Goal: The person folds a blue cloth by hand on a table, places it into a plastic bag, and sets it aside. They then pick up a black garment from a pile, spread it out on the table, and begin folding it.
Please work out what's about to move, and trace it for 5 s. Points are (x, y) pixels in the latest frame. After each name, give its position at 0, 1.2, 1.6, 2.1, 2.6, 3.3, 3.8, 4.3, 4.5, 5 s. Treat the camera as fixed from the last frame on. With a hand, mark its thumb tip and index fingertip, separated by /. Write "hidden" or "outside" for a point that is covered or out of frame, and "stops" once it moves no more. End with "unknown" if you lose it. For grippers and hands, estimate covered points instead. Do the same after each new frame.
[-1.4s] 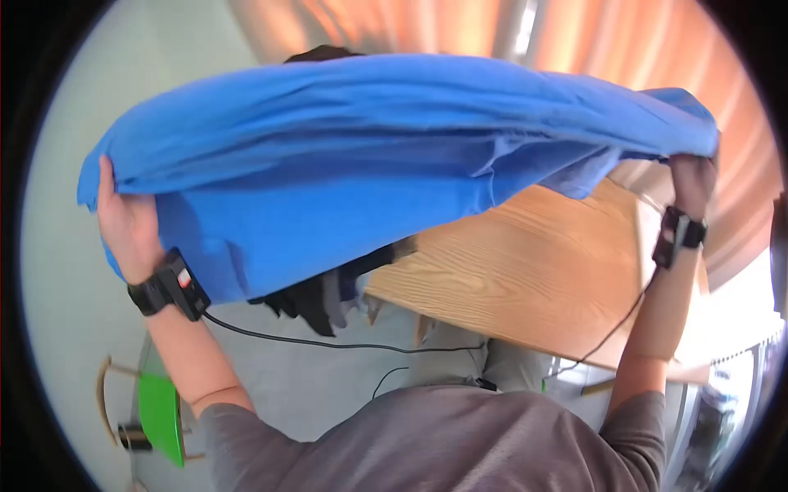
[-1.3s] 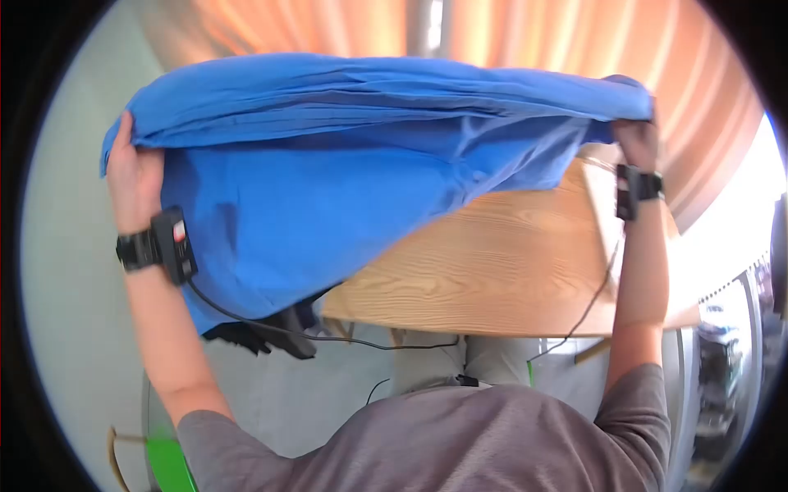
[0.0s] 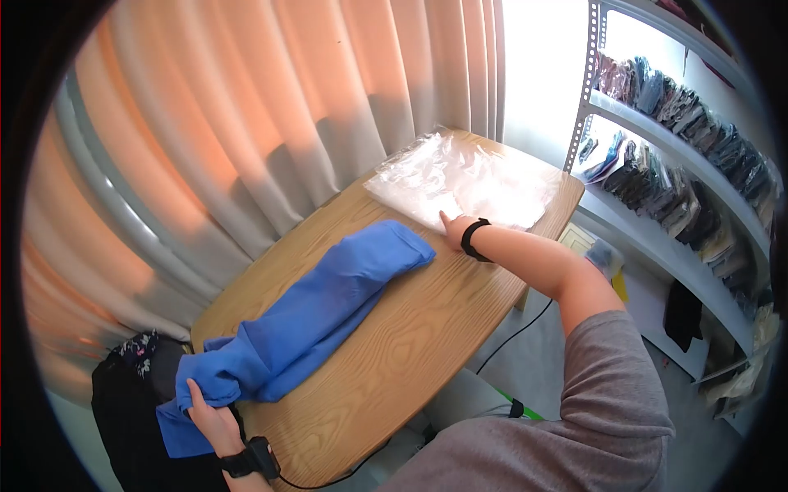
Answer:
blue cloth: (302, 322) (252, 372) (228, 391) (181, 317) (293, 376) (323, 369) (325, 381) (334, 361) stops
stack of clear plastic bags: (462, 187) (478, 185) stops
left hand: (187, 381)/(192, 368) (106, 454)/(90, 445) unknown
right hand: (450, 239)/(442, 212) (374, 308)/(372, 320) (344, 211)/(335, 221) (447, 99)/(426, 93) (453, 241)/(439, 235) (506, 232)/(503, 226) (537, 241)/(527, 239) (380, 367)/(385, 352) (385, 378)/(384, 364) (374, 366)/(367, 355)

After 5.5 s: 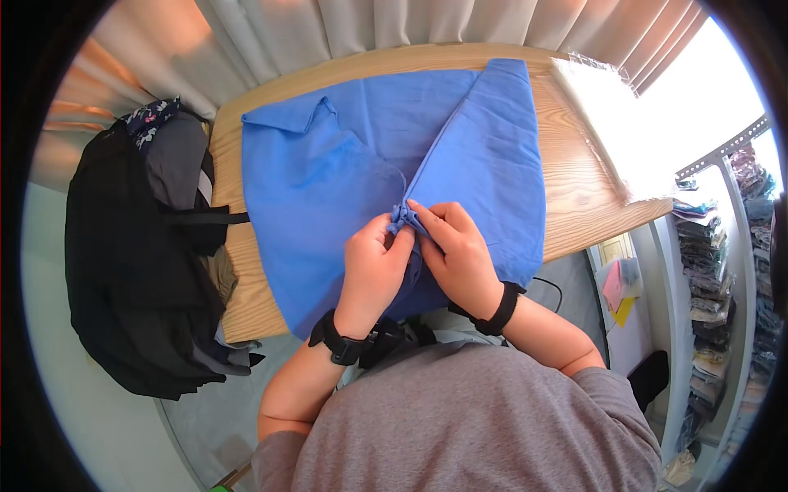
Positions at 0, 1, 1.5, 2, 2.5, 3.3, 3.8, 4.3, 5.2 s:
blue cloth: (394, 184) (371, 158) (356, 50) (418, 63) (520, 82) (421, 122) (364, 170) (367, 166) (362, 250)
green chair with wooden frame: hidden hidden hidden (496, 342) (496, 342) (496, 342) (469, 299) (479, 309) (502, 347)
left hand: (408, 226)/(409, 222) outside unknown
right hand: (427, 239)/(415, 206) (425, 307)/(419, 263) (606, 156)/(624, 140) unknown

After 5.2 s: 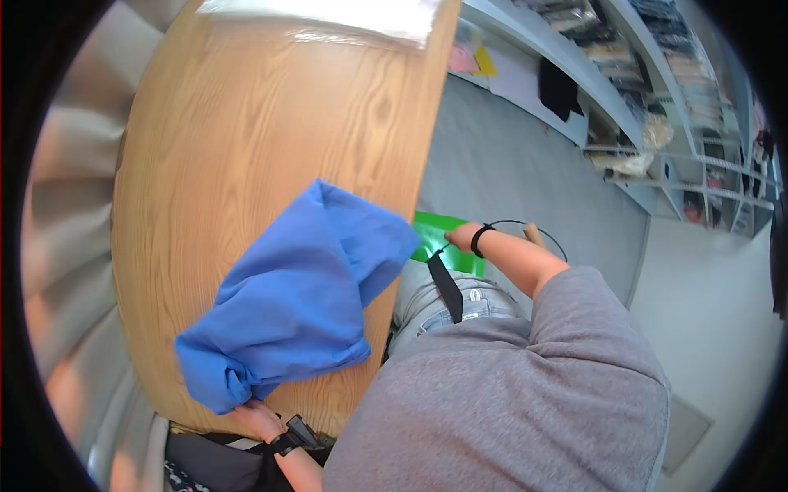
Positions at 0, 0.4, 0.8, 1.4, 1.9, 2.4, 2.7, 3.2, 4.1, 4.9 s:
blue cloth: (295, 295) (287, 300) (283, 297) (288, 325) (289, 323) (288, 330) stops
green chair with wooden frame: (443, 241) (412, 365) stops
left hand: (234, 396)/(227, 385) (226, 396)/(221, 382) (227, 394)/(223, 383) outside (259, 476)/(257, 471) (420, 362)/(426, 363) (412, 330)/(418, 322) (443, 419)/(442, 414) outside (387, 327)/(378, 328)
right hand: (450, 246)/(452, 242) (498, 309)/(494, 306) (495, 229)/(494, 229) (533, 265)/(532, 261) (549, 237)/(548, 230) (522, 129)/(520, 121) (532, 105)/(530, 96) (594, 26)/(591, 19) (511, 10)/(514, 6) (426, 180)/(429, 177)

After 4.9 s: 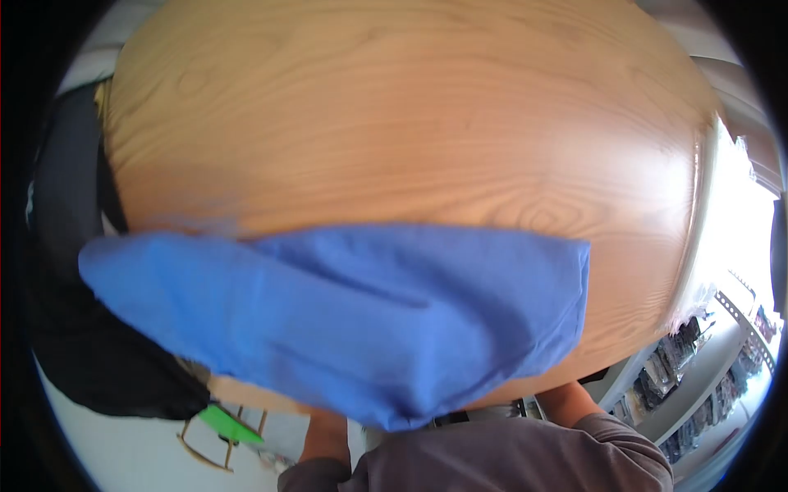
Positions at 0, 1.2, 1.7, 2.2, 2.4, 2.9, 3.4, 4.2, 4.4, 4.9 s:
blue cloth: (357, 314) (357, 314) (357, 314) (357, 314) (308, 309) (399, 331) (442, 307) outside hidden hidden
left hand: (350, 337)/(340, 323) (344, 343)/(340, 338) (310, 388)/(308, 384) (271, 484)/(260, 478) (182, 417)/(154, 401) (188, 362)/(155, 341) (198, 362)/(176, 327) unknown
right hand: (522, 328)/(522, 327) (498, 347)/(497, 344) (512, 368)/(508, 366) (457, 453)/(453, 421) (411, 439)/(411, 407) outside (584, 464)/(632, 430) unknown

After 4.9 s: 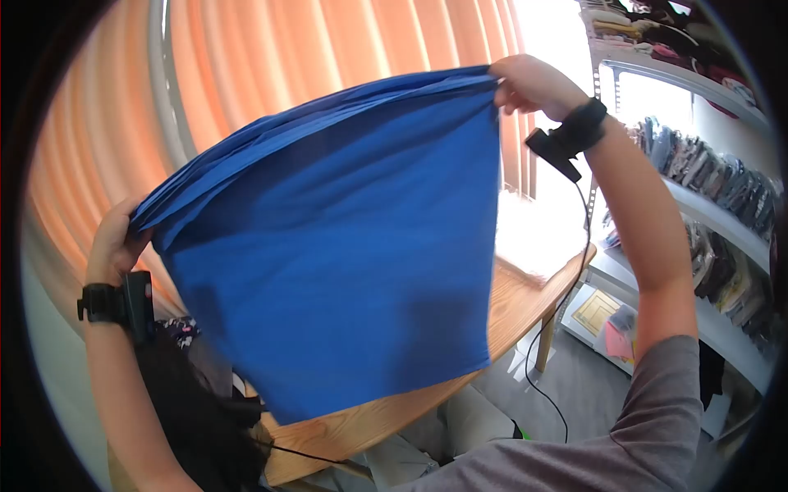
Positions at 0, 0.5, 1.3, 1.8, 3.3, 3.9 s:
blue cloth: (345, 246) (346, 255) (357, 270) (407, 272) (358, 267) (328, 269)
left hand: (138, 195)/(146, 196) (155, 214)/(153, 222) (189, 257)/(195, 253) (293, 349)/(267, 323) (193, 283)/(191, 273) (134, 212)/(140, 196)
right hand: (496, 66)/(491, 81) (496, 57)/(479, 65) (465, 77)/(451, 86) (373, 138)/(365, 118) (452, 98)/(444, 71) (441, 82)/(431, 67)

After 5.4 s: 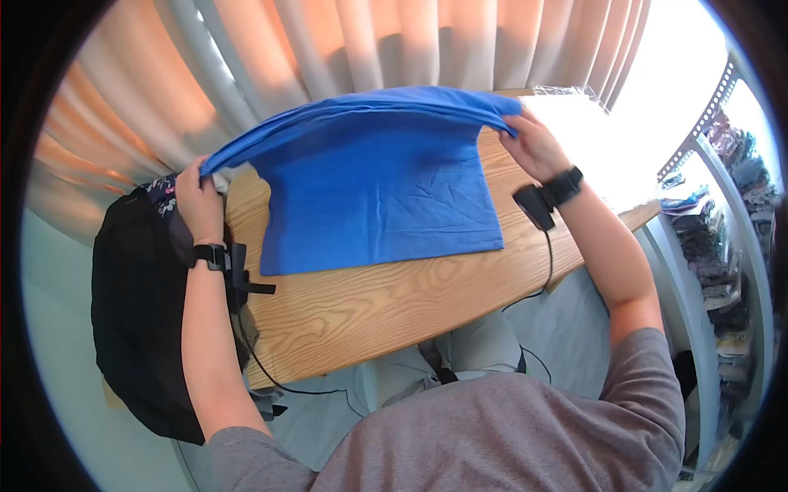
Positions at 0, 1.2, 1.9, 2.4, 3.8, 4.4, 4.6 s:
blue cloth: (376, 184) (395, 241) (405, 246) (411, 260) (410, 259) (402, 268) (397, 268)
left hand: (213, 181)/(217, 165) (271, 281)/(277, 271) (308, 332)/(310, 311) (335, 333)/(337, 298) (282, 293)/(289, 288) (271, 294)/(273, 295) (263, 258)/(266, 260)
right hand: (503, 127)/(493, 118) (537, 243)/(535, 245) (534, 251)/(540, 253) (543, 260)/(545, 260) (461, 313)/(455, 279) (467, 321)/(455, 287) (466, 322)/(455, 288)

